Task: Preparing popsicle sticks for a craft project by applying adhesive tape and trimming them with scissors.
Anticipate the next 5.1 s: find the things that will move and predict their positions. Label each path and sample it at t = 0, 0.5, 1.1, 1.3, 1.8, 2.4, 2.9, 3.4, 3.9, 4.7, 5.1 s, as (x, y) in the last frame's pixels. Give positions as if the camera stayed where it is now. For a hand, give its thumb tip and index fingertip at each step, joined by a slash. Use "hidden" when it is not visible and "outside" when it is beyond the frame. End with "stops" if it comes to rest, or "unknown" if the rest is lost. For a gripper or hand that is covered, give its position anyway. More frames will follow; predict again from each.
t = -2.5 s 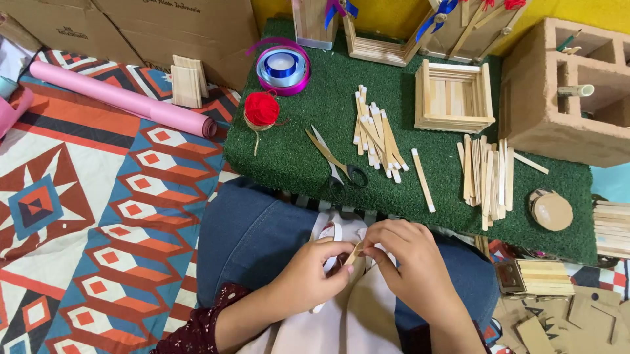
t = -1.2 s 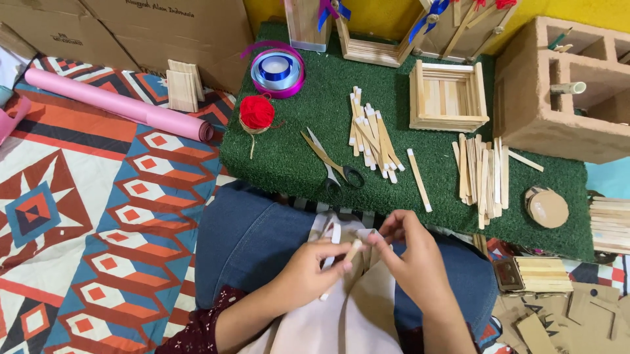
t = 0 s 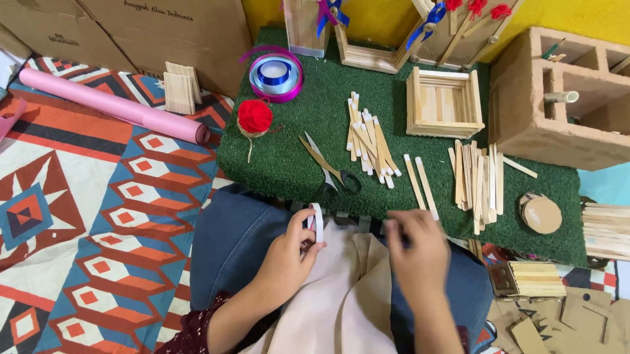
black-handled scissors: (327, 167) (327, 167) (327, 167) (329, 165) (351, 213) (349, 257) (348, 259) (343, 259) (353, 183) (330, 163) (330, 163)
white tape roll: (316, 223) (322, 225) (317, 241) (312, 241) (306, 243) (314, 243) (315, 249) (313, 247) (308, 247) (320, 250) (329, 252)
left hand: (320, 249)/(314, 213) (328, 260)/(334, 220) (314, 254)/(320, 237) (309, 251)/(315, 224) (305, 249)/(311, 225) (315, 261)/(326, 239) (315, 264)/(329, 244) (310, 270)/(324, 255) (304, 265)/(312, 231) (314, 248)/(319, 218) (328, 258)/(305, 197)
right hand: (391, 225)/(390, 216) (335, 252)/(339, 235) (336, 228)/(339, 215) (336, 195)/(343, 173) (370, 246)/(360, 213) (369, 275)/(355, 254) (370, 277)/(357, 261) (369, 283)/(354, 253) (361, 208)/(374, 175) (319, 227)/(322, 220) (338, 235)/(341, 230)

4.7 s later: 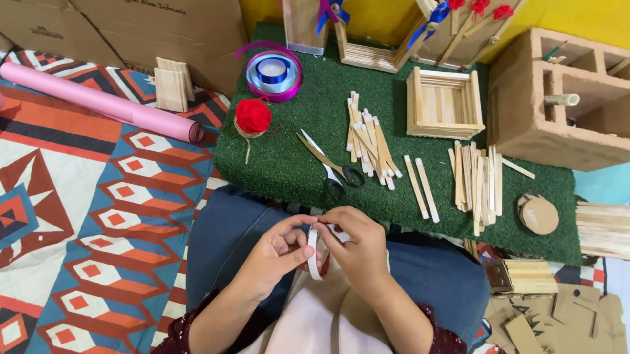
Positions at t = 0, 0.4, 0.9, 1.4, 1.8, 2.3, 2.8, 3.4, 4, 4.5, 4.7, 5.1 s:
white tape roll: (317, 253) (327, 254) (311, 256) (318, 257) (332, 246) (313, 230) (312, 233) (312, 236) (319, 233) (318, 238) stops
wooden popsicle stick: hidden hidden hidden (482, 208) (334, 239) (314, 242) (316, 252) (317, 269) (312, 239) (437, 187) stops
left hand: (311, 251)/(316, 220) (325, 261)/(301, 198) (311, 256)/(322, 224) (323, 266)/(338, 240) (350, 267)/(353, 230) (336, 247)/(341, 229) (342, 252)/(346, 239) (343, 259)/(351, 248) (333, 246)/(340, 230) (316, 261)/(304, 220) (311, 258)/(307, 220) (315, 257)/(315, 229)
right hand: (316, 229)/(320, 222) (336, 238)/(339, 233) (482, 213)/(491, 204) (485, 214)/(498, 204) (366, 264)/(376, 244) (356, 257)/(355, 256) (350, 256)/(351, 253) (348, 253)/(351, 252) (348, 258)/(346, 244) (443, 216)/(450, 211) (444, 215)/(453, 208) (438, 212)/(446, 204)

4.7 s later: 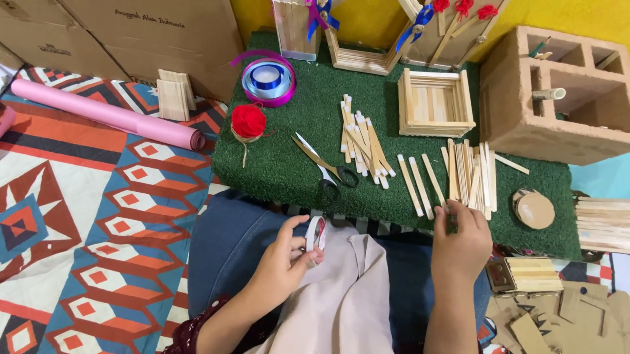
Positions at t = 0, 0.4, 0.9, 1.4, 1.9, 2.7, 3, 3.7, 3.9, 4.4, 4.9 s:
black-handled scissors: (323, 164) (323, 164) (323, 164) (323, 164) (323, 164) (344, 233) (347, 252) (341, 259) (343, 261) (343, 250) (330, 168)
white tape roll: (315, 236) (315, 240) (298, 226) (302, 224) (308, 225) (294, 235) (302, 239) (306, 246) (306, 247) stops
left hand: (310, 257)/(305, 219) (314, 255)/(313, 228) (305, 259)/(299, 218) (310, 259)/(307, 218) (304, 249)/(310, 232) (293, 242)/(296, 230) (300, 253)/(305, 236) (300, 264)/(314, 250) (303, 265)/(314, 251) (297, 270)/(311, 256) (292, 256)/(296, 230)
right hand: (441, 210)/(450, 203) (435, 207)/(443, 199) (306, 248)/(306, 230) (317, 239)/(317, 232) (308, 237)/(313, 221) (366, 260)/(347, 232) (361, 281)/(349, 249) (365, 277)/(347, 254) (364, 273)/(352, 255) (367, 269)/(351, 235) (339, 190)/(349, 178)

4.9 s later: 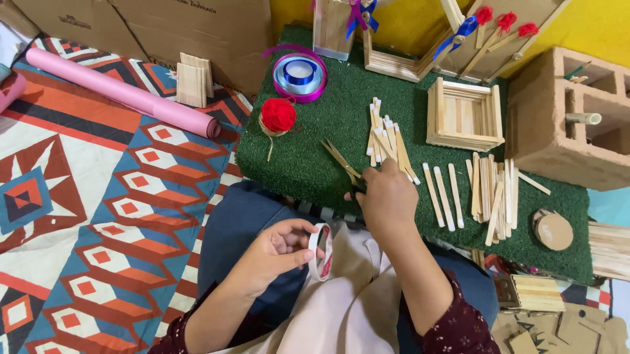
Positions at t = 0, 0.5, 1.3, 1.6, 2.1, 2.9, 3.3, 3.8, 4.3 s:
white tape roll: (320, 252) (325, 248) (317, 250) (328, 239) (335, 246) (339, 258) (342, 254) (327, 238) (322, 239)
wooden popsicle stick: (456, 196) (456, 196) (458, 192) (429, 209) (345, 285) (347, 303) (345, 296) (350, 254) (447, 206)
left hand: (310, 259)/(315, 232) (314, 248)/(318, 220) (324, 256)/(333, 232) (348, 260)/(355, 236) (351, 276)/(363, 262) (356, 287)/(356, 292) (355, 288)/(361, 284) (345, 257)/(351, 226) (322, 261)/(322, 228)
right hand: (358, 195)/(370, 184) (324, 230)/(324, 222) (461, 210)/(474, 190) (429, 227)/(458, 208) (386, 260)/(389, 254) (369, 276)/(371, 269) (364, 268)/(381, 266) (350, 281)/(347, 268) (432, 216)/(447, 207)

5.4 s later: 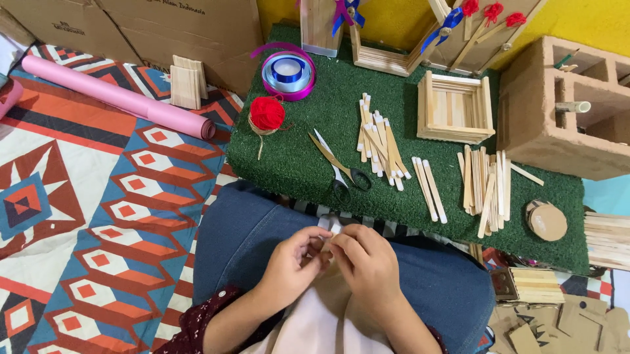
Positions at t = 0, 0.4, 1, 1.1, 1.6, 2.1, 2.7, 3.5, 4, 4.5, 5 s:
black-handled scissors: (337, 164) (336, 161) (365, 254) (344, 264) (368, 247) (358, 265) (356, 271) (362, 237) (336, 162) stops
white tape roll: (329, 231) (312, 243) (310, 248) (308, 245) (304, 246) (312, 264) (317, 273) (301, 262) (301, 256) (328, 260) (331, 269)
left hand: (322, 264)/(332, 237) (311, 250)/(317, 230) (310, 251)/(315, 228) (309, 247)/(317, 224) (305, 248)/(310, 224) (317, 264)/(326, 243) (319, 279)/(332, 260) (298, 275)/(306, 240) (300, 251)/(301, 216) (326, 265)/(326, 220) (327, 271)/(338, 226)
right hand: (333, 247)/(335, 239) (344, 196)/(351, 172) (376, 266)/(372, 250) (372, 275)/(362, 263) (390, 275)/(381, 246) (379, 288)/(361, 266) (357, 310)/(365, 278) (382, 263)/(370, 232) (342, 189)/(346, 175) (331, 225)/(332, 216) (458, 197)/(477, 180)

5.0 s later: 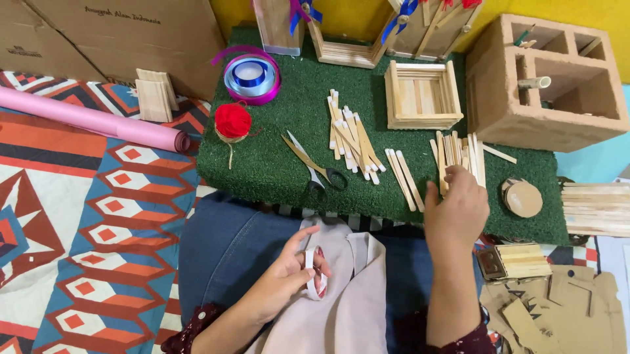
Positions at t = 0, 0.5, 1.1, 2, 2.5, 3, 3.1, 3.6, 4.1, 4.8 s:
black-handled scissors: (313, 166) (313, 166) (313, 166) (313, 166) (313, 166) (313, 166) (313, 166) (311, 165) (341, 202) (339, 261)
white tape roll: (315, 272) (320, 263) (302, 234) (296, 231) (298, 230) (296, 240) (295, 240) (299, 246) (299, 243) (293, 250)
wooden popsicle stick: hidden (438, 163) (302, 251) (301, 257) (302, 250) (420, 179) stops
left hand: (312, 275)/(318, 228) (322, 283)/(336, 262) (320, 255)/(327, 245) (321, 258)/(326, 249) (323, 257)/(327, 243) (299, 256)/(294, 227) (298, 256)/(295, 229) (298, 259)/(307, 242) (297, 260)/(297, 235) (295, 262)/(305, 242)
right hand: (433, 187)/(449, 168) (449, 188)/(456, 171) (331, 270)/(341, 266) (336, 264)/(339, 259) (337, 266)/(337, 250) (434, 210)/(436, 205) (434, 207)/(436, 206) (322, 195)/(324, 181) (357, 228)/(353, 201) (366, 284)/(347, 259)

